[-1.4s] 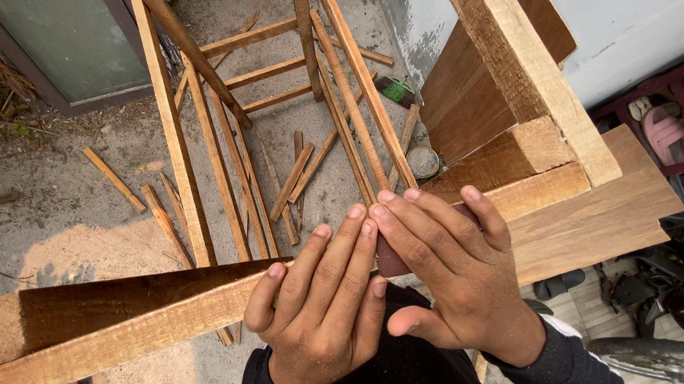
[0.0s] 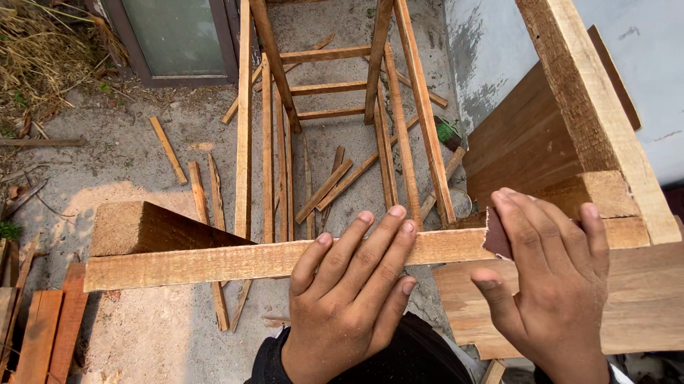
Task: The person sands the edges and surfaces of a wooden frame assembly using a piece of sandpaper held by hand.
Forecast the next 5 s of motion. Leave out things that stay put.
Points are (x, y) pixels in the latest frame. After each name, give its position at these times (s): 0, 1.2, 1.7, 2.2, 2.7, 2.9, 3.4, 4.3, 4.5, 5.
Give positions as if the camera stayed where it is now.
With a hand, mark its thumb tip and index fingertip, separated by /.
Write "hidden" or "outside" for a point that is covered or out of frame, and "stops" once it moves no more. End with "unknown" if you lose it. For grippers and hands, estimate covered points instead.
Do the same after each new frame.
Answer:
dark red sandpaper: (524, 233) (652, 236) (579, 236) (564, 234) (556, 230) (533, 225) (487, 231) (425, 244) (420, 243) (450, 233)
left hand: (411, 277)/(410, 227) (495, 271)/(496, 239) (489, 269)/(493, 242) (474, 284)/(453, 224) (467, 271)/(463, 223) (485, 265)/(481, 214) (424, 304)/(405, 232) (389, 282)/(371, 230) (377, 272)/(373, 229) (383, 273)/(377, 233)
right hand: (468, 262)/(495, 193) (588, 262)/(603, 191) (518, 282)/(530, 202) (518, 296)/(514, 207) (503, 298)/(512, 212) (469, 307)/(490, 213) (431, 324)/(441, 232) (397, 278)/(403, 222) (364, 275)/(383, 208) (410, 258)/(408, 205)

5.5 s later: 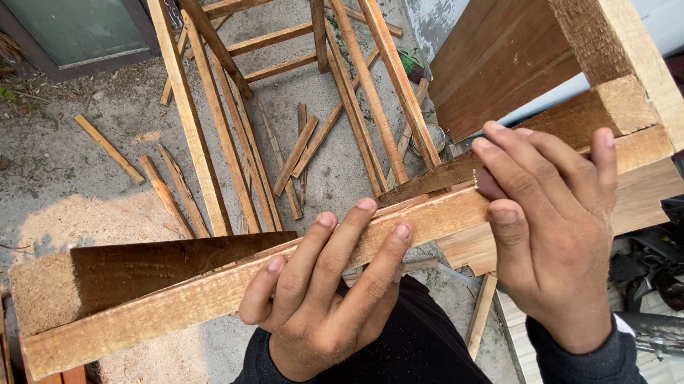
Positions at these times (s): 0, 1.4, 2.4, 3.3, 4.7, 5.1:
dark red sandpaper: (518, 176) (568, 177) (528, 185) (534, 183) (505, 189) (512, 193)
left hand: (398, 253)/(402, 227) (434, 272)/(433, 230) (428, 253)/(438, 226) (448, 254)/(438, 226) (435, 240)/(428, 211) (433, 232)/(430, 210)
right hand: (500, 193)/(484, 147) (546, 195)/(517, 149) (491, 240)/(467, 183) (493, 246)/(471, 182) (471, 248)/(453, 185) (481, 256)/(454, 186)

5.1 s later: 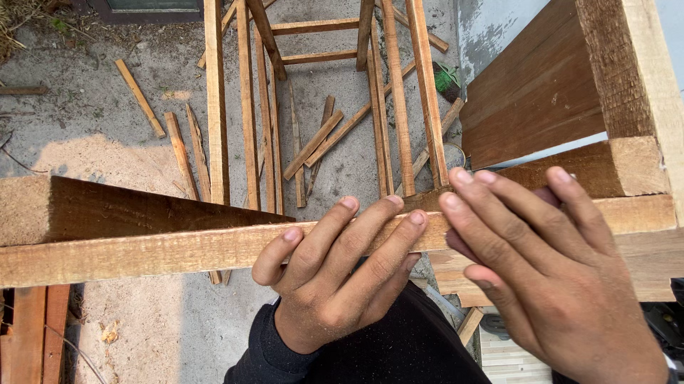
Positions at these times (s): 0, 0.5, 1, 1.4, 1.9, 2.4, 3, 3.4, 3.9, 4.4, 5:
dark red sandpaper: (502, 220) (492, 215) (500, 229) (468, 224) (457, 224) (420, 230) (427, 237) (428, 230) (484, 229) (510, 233) (430, 233)
left hand: (417, 243)/(418, 220) (400, 247)/(413, 223) (383, 295)/(366, 232) (364, 270)/(366, 221) (354, 263)/(365, 218) (353, 255)/(364, 216) (350, 255)/(358, 218) (354, 254)/(362, 217) (355, 267)/(359, 229) (365, 267)/(360, 230) (363, 264)/(367, 224)
right hand: (458, 276)/(448, 201) (447, 258)/(444, 191) (461, 261)/(450, 194) (420, 271)/(413, 201) (426, 274)/(406, 197) (379, 288)/(382, 210) (386, 268)/(392, 199) (388, 258)/(394, 199) (454, 244)/(447, 188) (475, 241)/(481, 182) (402, 265)/(403, 203)

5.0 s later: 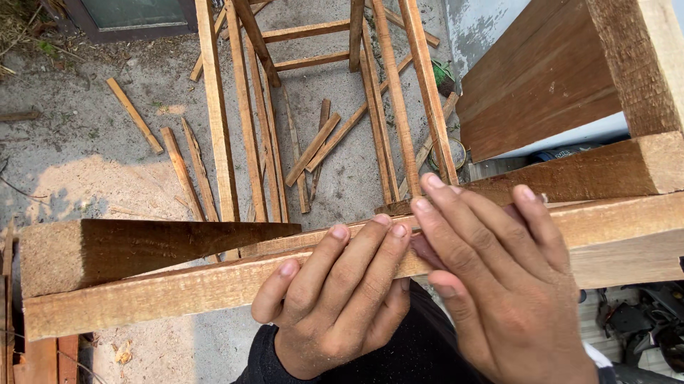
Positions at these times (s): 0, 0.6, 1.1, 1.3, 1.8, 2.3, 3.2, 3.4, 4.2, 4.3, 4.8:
dark red sandpaper: (468, 230) (460, 239) (448, 247) (529, 242) (471, 265) (405, 263) (327, 274) (404, 278) (389, 255) (319, 271) (310, 293)
left hand: (400, 267)/(400, 227) (363, 335)/(358, 274) (380, 290)/(346, 244) (378, 294)/(351, 249) (330, 312)/(302, 256) (288, 321)/(253, 260) (289, 314)/(249, 252) (300, 312)/(265, 254) (274, 318)/(252, 268) (262, 315)/(240, 269) (223, 333)/(239, 287)
right hand: (445, 265)/(435, 203) (418, 270)/(410, 202) (404, 297)/(397, 217) (485, 272)/(475, 191) (418, 295)/(423, 205) (350, 293)/(365, 208) (267, 330)/(281, 245) (348, 301)/(375, 221) (336, 265)/(357, 204) (266, 304)/(281, 224) (250, 339)/(271, 248)

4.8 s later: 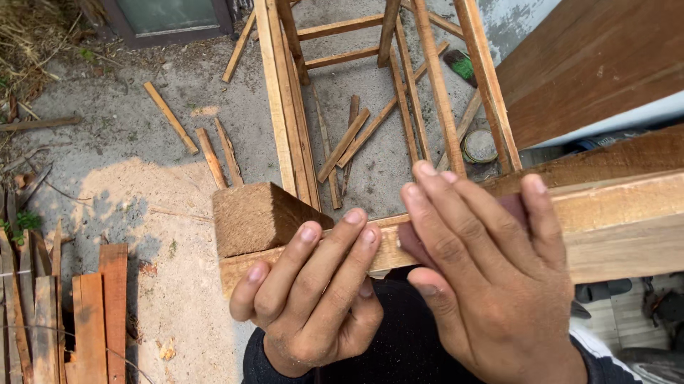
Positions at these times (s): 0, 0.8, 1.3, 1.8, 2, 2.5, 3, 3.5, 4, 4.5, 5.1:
dark red sandpaper: (465, 224) (586, 200) outside outside (651, 201) outside outside (567, 211) (508, 221) (572, 226) (460, 231)
left hand: (362, 274)/(372, 231) (456, 297)/(442, 239) (493, 261)/(500, 223) (495, 248)/(492, 224) (481, 234)/(483, 222) (491, 229)/(484, 218) (491, 282)/(460, 229) (441, 261)/(424, 217) (412, 271)/(385, 226) (439, 285)/(410, 230) (337, 319)/(355, 232)
right hand: (409, 269)/(411, 191) (554, 222)/(532, 159) outside/(676, 125) (664, 203)/(643, 140) (630, 237)/(597, 170) outside (657, 207)/(638, 149) (538, 233)/(523, 175) (486, 270)/(473, 197) (530, 264)/(508, 189) (403, 268)/(414, 184)

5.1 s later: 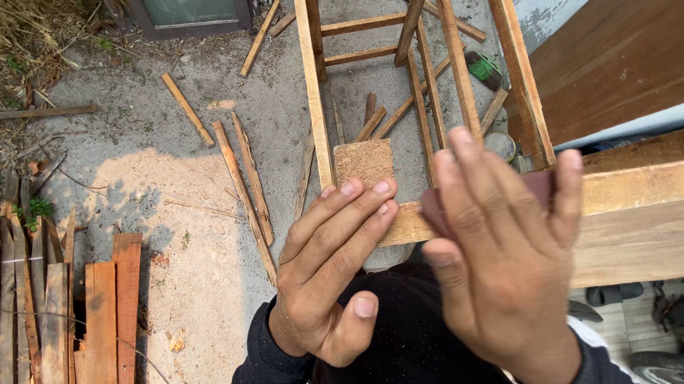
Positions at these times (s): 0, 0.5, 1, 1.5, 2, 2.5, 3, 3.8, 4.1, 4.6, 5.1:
dark red sandpaper: (488, 203) (443, 221) (450, 233) (481, 253) (501, 257) (445, 250) (494, 255) (570, 261) (543, 273) (510, 275) (493, 278)
left hand: (365, 289)/(381, 206) (360, 270)/(365, 220) (364, 264)/(376, 224) (376, 290)/(391, 234) (380, 297)/(403, 241) (368, 282)/(389, 239) (369, 288)/(390, 254) (370, 301)/(379, 282) (377, 313)/(385, 284) (379, 307)/(384, 280) (387, 304)/(401, 281)
right hand: (433, 239)/(440, 160) (403, 271)/(391, 200) (403, 282)/(391, 216) (430, 288)/(429, 230) (434, 280)/(458, 235) (383, 287)/(410, 256) (408, 284)/(468, 264) (415, 274)/(516, 297) (472, 288)/(559, 295) (431, 307)/(492, 281) (421, 308)/(470, 271)

